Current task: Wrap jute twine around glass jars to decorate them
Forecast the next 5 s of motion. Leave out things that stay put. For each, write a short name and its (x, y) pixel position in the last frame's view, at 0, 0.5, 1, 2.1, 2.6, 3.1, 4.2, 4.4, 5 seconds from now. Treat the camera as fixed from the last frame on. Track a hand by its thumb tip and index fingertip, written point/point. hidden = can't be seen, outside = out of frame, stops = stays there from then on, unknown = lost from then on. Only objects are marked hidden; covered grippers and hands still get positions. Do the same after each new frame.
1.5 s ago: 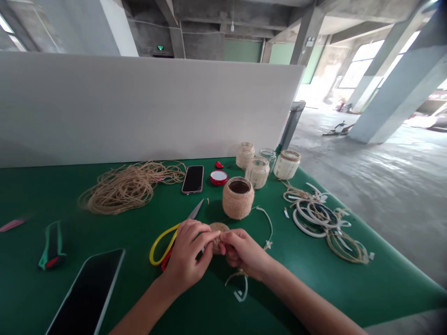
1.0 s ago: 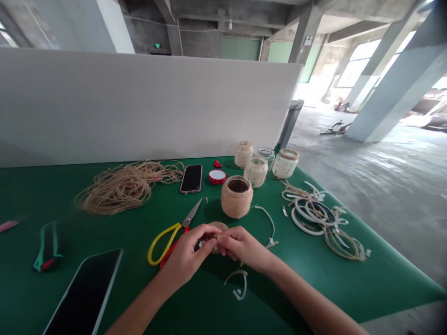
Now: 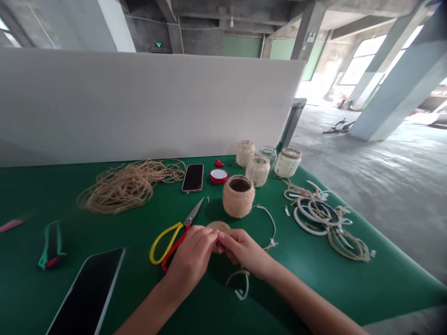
left hand: (213, 240)/(221, 237) (213, 240)/(220, 238) (215, 237)/(219, 225) (212, 239)/(220, 234) (210, 240)/(216, 233) (213, 233)/(215, 232) (218, 241)/(219, 245) (214, 234)/(214, 237) (218, 242)/(217, 248)
right hand: (220, 230)/(221, 253) (219, 233)/(220, 251) (221, 237)/(219, 246) (219, 238)/(217, 254) (218, 239)/(223, 253) (220, 241)/(221, 250) (225, 234)/(225, 241) (223, 239)/(227, 246) (223, 235)/(225, 239)

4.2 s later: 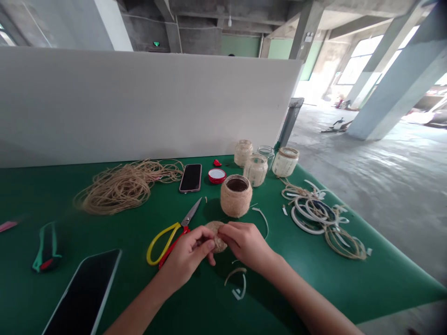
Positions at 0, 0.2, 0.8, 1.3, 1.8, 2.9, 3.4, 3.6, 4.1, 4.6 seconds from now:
small jute twine knot: (218, 242) (215, 235) (216, 238) (208, 231) (213, 239) (216, 234) stops
left hand: (215, 241)/(216, 245) (212, 234)/(211, 237) (215, 242)/(214, 248) (206, 227)/(205, 231) (215, 237)/(211, 244) (215, 236)/(214, 227) (213, 233)/(211, 231) (215, 234)/(212, 235) (216, 234)/(213, 235) (215, 233)/(216, 232)
right hand: (223, 234)/(223, 241) (220, 239)/(224, 246) (221, 235)/(223, 239) (217, 243)/(221, 248) (218, 238)/(220, 242) (222, 238)/(219, 245) (217, 241)/(220, 249) (217, 243)/(221, 250) (220, 241)/(217, 241) (220, 237)/(217, 235)

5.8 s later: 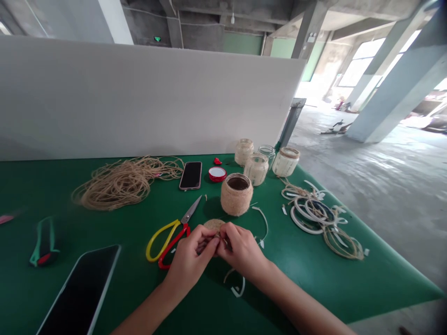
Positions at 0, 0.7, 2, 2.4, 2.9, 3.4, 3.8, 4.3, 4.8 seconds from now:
left hand: (217, 240)/(217, 239) (213, 237)/(213, 237) (211, 240)/(208, 242) (211, 244)/(210, 243) (214, 243)/(217, 233) (215, 245)/(219, 246) (213, 243)/(215, 233) (216, 245)/(219, 246) (216, 242)/(218, 238)
right hand: (224, 238)/(224, 242) (219, 241)/(219, 241) (221, 251)/(216, 249) (221, 243)/(218, 242) (221, 242)/(219, 247) (222, 249)/(217, 250) (221, 244)/(218, 248) (222, 249)/(218, 251) (223, 251)/(219, 249)

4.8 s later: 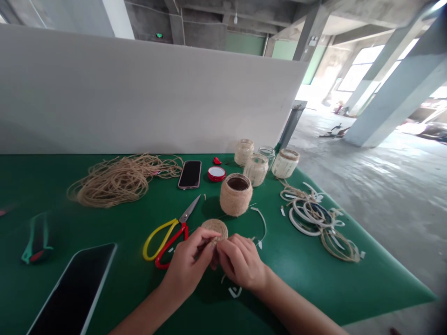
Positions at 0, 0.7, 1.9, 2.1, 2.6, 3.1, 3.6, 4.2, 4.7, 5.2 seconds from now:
left hand: (214, 242)/(216, 238) (214, 238)/(209, 241) (211, 241)/(216, 231) (211, 242)/(216, 236) (213, 246)/(217, 245) (212, 241)/(217, 236) (214, 239)/(221, 238) (213, 239)/(221, 230) (212, 241)/(218, 238) (213, 241)/(217, 240)
right hand: (222, 251)/(217, 249) (219, 250)/(215, 246) (219, 244)/(213, 239) (217, 241)/(215, 243) (222, 244)/(223, 246) (219, 244)/(217, 241) (221, 241)/(223, 245) (220, 237)/(220, 238) stops

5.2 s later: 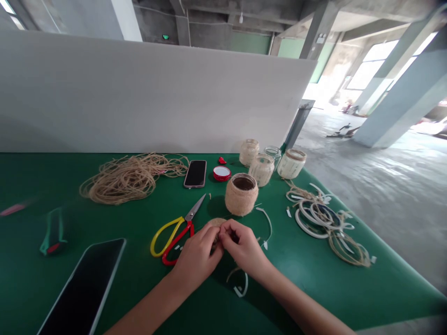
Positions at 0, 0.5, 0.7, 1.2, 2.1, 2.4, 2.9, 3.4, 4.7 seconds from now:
small jute twine knot: (219, 234) (223, 234) (223, 234) (214, 232) (221, 230) (212, 224) (218, 227) stops
left hand: (218, 240)/(222, 239) (221, 239)/(230, 234) (222, 237)/(232, 230) (216, 233)/(215, 223) (218, 229)/(221, 226) (211, 224)/(214, 217) (214, 232)/(221, 222) (214, 229)/(219, 226) (199, 219)/(207, 219)
right hand: (223, 235)/(224, 239) (226, 231)/(228, 237) (226, 230)/(228, 235) (230, 224)/(224, 226) (221, 233)/(220, 229) (236, 222)/(230, 215) (240, 219)/(233, 214) (240, 219)/(233, 214) (243, 216)/(236, 213)

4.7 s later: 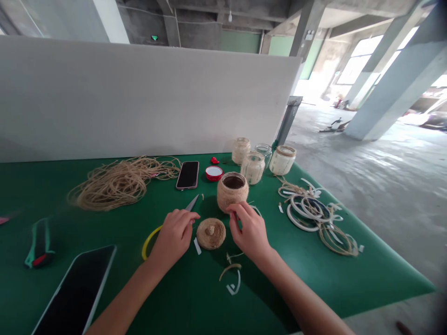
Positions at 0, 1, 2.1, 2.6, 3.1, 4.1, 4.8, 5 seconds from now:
small jute twine knot: (212, 229) (214, 228) (189, 211) hidden hidden hidden hidden hidden
thin roll of double-sided tape: (313, 207) (313, 207) (313, 207) (313, 207) (313, 205) (305, 203) (232, 245) (212, 244)
left hand: (191, 220)/(199, 220) (212, 230)/(216, 227) (188, 209)/(192, 210) (192, 211)/(194, 214) (195, 214)/(197, 216) (196, 216)/(198, 219) (183, 215)/(185, 217) (186, 215)/(190, 213)
right hand: (234, 215)/(228, 212) (249, 216)/(238, 215) (254, 209)/(242, 210) (305, 202)/(305, 203) (305, 208)/(308, 212) (322, 187)/(316, 196) (254, 212)/(248, 228) (233, 214)/(224, 231)

